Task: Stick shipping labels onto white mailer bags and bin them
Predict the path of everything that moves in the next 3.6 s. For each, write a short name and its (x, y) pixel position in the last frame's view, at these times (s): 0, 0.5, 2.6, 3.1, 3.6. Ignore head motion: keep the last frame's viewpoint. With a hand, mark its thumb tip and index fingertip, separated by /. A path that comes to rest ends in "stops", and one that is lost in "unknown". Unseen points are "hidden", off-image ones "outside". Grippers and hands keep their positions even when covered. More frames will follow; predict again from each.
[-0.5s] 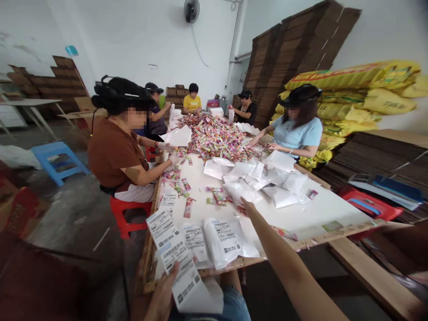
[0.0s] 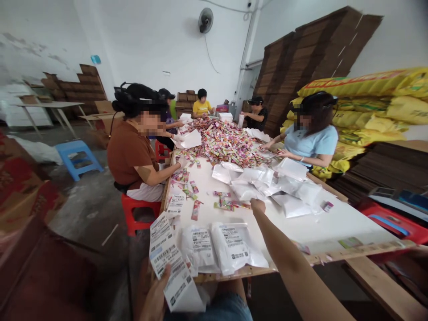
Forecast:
strip of shipping labels: (165, 263) (147, 265) hidden hidden (166, 241)
white mailer bag: (247, 192) (218, 225) (201, 242) stops
handful of snack packets: (224, 202) hidden (216, 196) (236, 135) hidden
right hand: (250, 193)/(250, 195) (223, 198)/(221, 203) (216, 200)/(218, 190) (232, 143)/(239, 142) (269, 168)/(270, 171)

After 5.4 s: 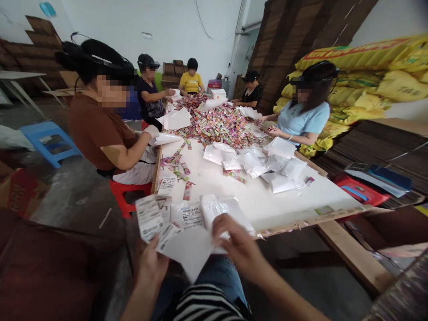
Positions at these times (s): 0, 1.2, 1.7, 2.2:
strip of shipping labels: hidden (160, 224) (172, 220) (175, 218)
white mailer bag: (254, 164) hidden (212, 228) (212, 228)

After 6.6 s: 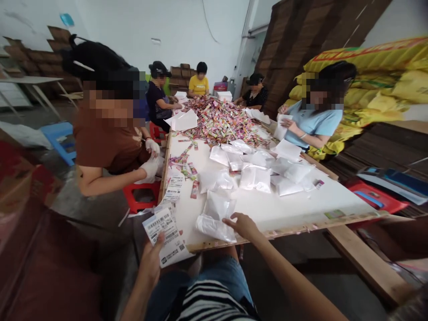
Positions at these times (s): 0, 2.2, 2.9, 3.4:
strip of shipping labels: (165, 234) (157, 233) (167, 226) (180, 227)
white mailer bag: (218, 217) (195, 222) (203, 217) (203, 217)
white mailer bag: (217, 181) (217, 181) (224, 180) (223, 211)
left hand: (166, 232)/(168, 226) (154, 235)/(159, 228) (171, 230)/(176, 228) (181, 229)/(181, 223)
right hand: (224, 215)/(230, 210) (204, 201)/(205, 200) (227, 184)/(230, 186) (221, 223)/(220, 223)

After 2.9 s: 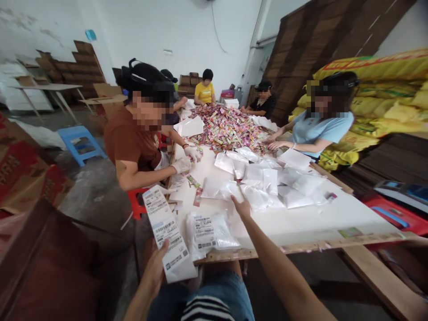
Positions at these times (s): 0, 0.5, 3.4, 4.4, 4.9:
strip of shipping labels: (169, 236) (182, 238) (156, 230) (202, 232) (182, 231)
white mailer bag: (229, 191) (227, 225) (228, 234) stops
white mailer bag: hidden (259, 195) (259, 195) (253, 222) (251, 232)
left hand: (173, 241)/(177, 239) (183, 241)/(183, 234) (169, 240)/(167, 231) (206, 245)/(211, 243) (188, 246)/(188, 241)
right hand: (232, 194)/(235, 197) (225, 238)/(223, 237) (234, 223)/(233, 228) unknown

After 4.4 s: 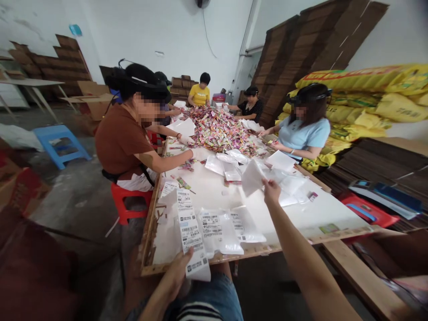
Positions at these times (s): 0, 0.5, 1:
strip of shipping labels: (191, 234) (170, 234) (176, 250)
white mailer bag: (240, 221) (238, 231) (238, 231)
left hand: (194, 247)/(200, 245) (176, 250)/(177, 244) (178, 243)/(189, 238)

